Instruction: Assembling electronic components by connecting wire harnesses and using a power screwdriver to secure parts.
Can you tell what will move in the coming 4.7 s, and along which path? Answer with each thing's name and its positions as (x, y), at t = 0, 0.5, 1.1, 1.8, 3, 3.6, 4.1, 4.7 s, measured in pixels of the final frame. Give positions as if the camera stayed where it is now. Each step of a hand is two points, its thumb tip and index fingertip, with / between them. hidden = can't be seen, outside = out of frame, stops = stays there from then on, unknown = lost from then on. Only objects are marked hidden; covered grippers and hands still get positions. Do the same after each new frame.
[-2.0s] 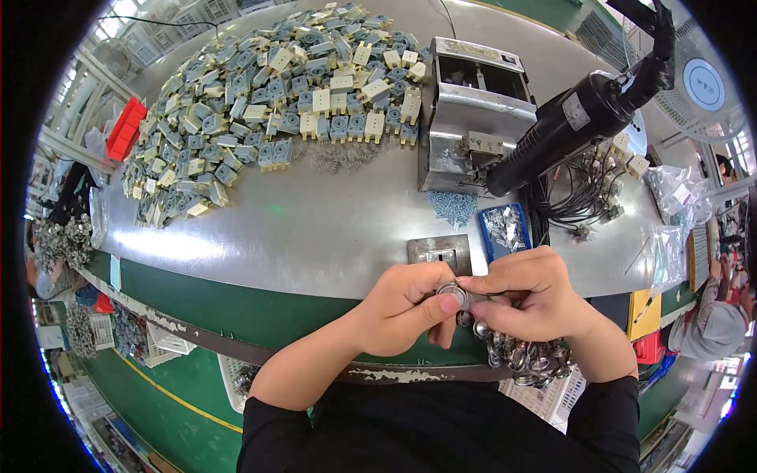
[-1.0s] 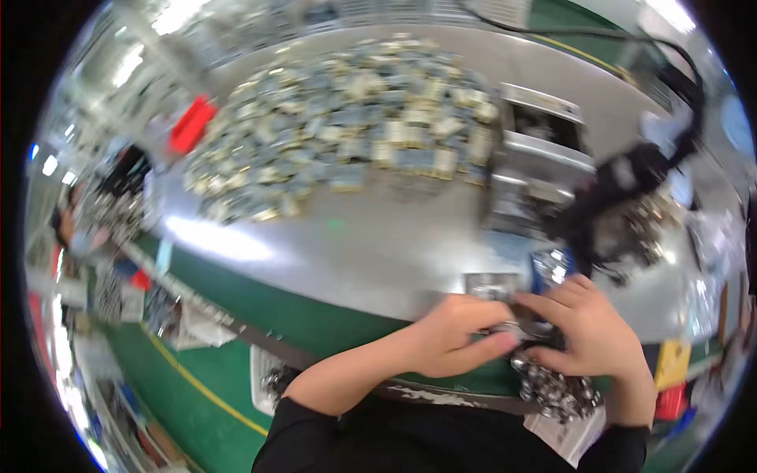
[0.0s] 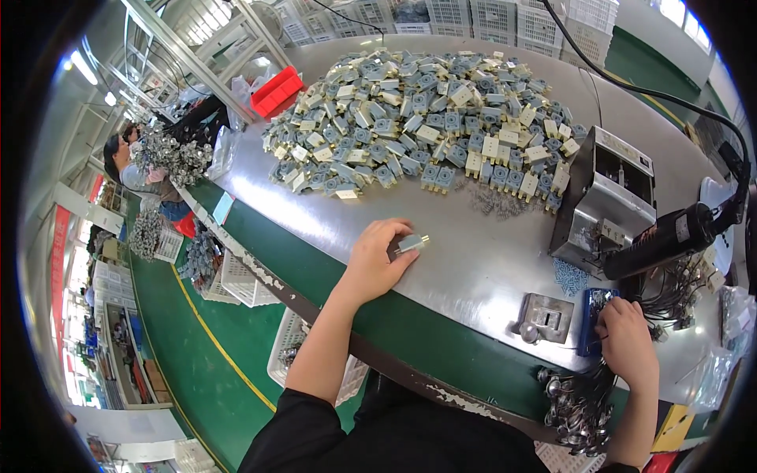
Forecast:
round metal capsule with black wire: (529, 332) (560, 337) (569, 357) (594, 357) (570, 374) (560, 363) (625, 325) (590, 307)
gray and cream switch block: (409, 244) (521, 309) (514, 281) hidden (550, 318) (550, 318) (546, 314) (544, 316)
left hand: (411, 251)/(408, 230) (510, 326)/(516, 291) (515, 284)/(515, 255) (559, 332)/(563, 300) (536, 212)/(534, 204) (536, 290)/(550, 282) (549, 325)/(555, 313) (547, 330)/(553, 312)
right hand: (605, 332)/(607, 325) (605, 319)/(606, 310) (618, 330)/(608, 317) (619, 325)/(609, 313) (600, 367)/(587, 344) (577, 379)/(571, 369) (637, 353)/(619, 347) (604, 332)/(591, 325)

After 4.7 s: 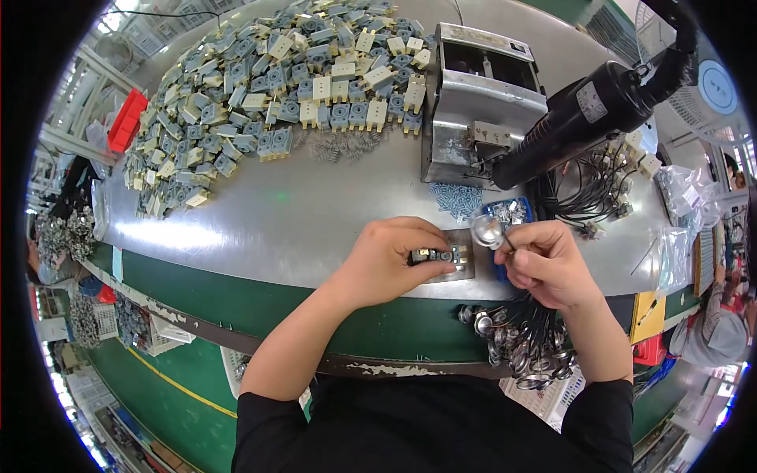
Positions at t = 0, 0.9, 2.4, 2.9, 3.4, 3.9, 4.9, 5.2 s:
round metal capsule with black wire: (487, 231) (451, 256) stops
black electric screwdriver: (575, 121) (575, 121) (575, 121) (575, 121) (575, 121) (575, 121) (603, 80) (583, 70)
right hand: (516, 256)/(497, 250) (475, 250)/(472, 242) (490, 241)/(473, 232) (475, 243)/(468, 235) (470, 249)/(462, 237) (465, 247)/(455, 231) (679, 104)/(572, 31) (649, 82)/(555, 32)

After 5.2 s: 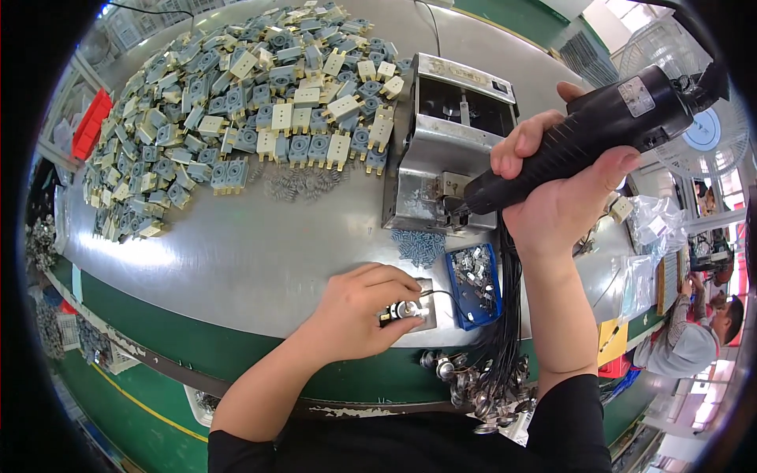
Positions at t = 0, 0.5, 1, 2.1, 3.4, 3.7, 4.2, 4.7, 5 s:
black electric screwdriver: (580, 136) (574, 145) (554, 291) (521, 320) (578, 142) (577, 142) (570, 209) (492, 283) (479, 299)
right hand: (655, 167)/(551, 82) (638, 193)/(532, 92) (648, 352)/(537, 172) (557, 416)/(489, 267) (644, 179)/(554, 78) (639, 180)/(548, 78) (675, 238)/(540, 98) (612, 353)/(473, 149) (583, 378)/(458, 155)

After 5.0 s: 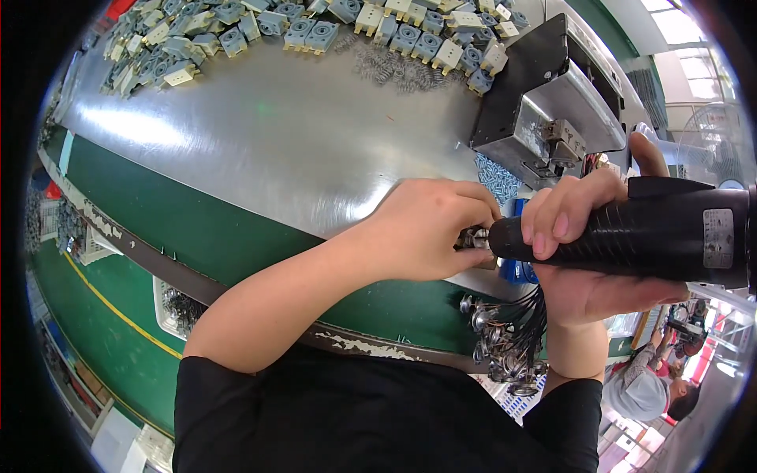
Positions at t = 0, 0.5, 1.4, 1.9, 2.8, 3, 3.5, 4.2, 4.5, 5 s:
black electric screwdriver: (627, 233) (646, 237) (636, 237) (623, 238) (618, 237) (624, 227) (610, 215) (631, 237) (638, 245) (643, 247)
left hand: (484, 256)/(481, 229) (487, 253)/(485, 229) (481, 261)/(480, 232) (480, 256)/(478, 232) (471, 265)/(478, 221) (431, 252)/(469, 188) (438, 250)/(459, 204) (454, 254)/(465, 227) (465, 251)/(460, 237) (475, 256)/(480, 227)
right hand: (694, 319)/(625, 108) (711, 328)/(660, 116) (702, 327)/(647, 114) (689, 329)/(628, 117) (700, 329)/(664, 119) (696, 313)/(658, 125) (705, 301)/(594, 93) unknown

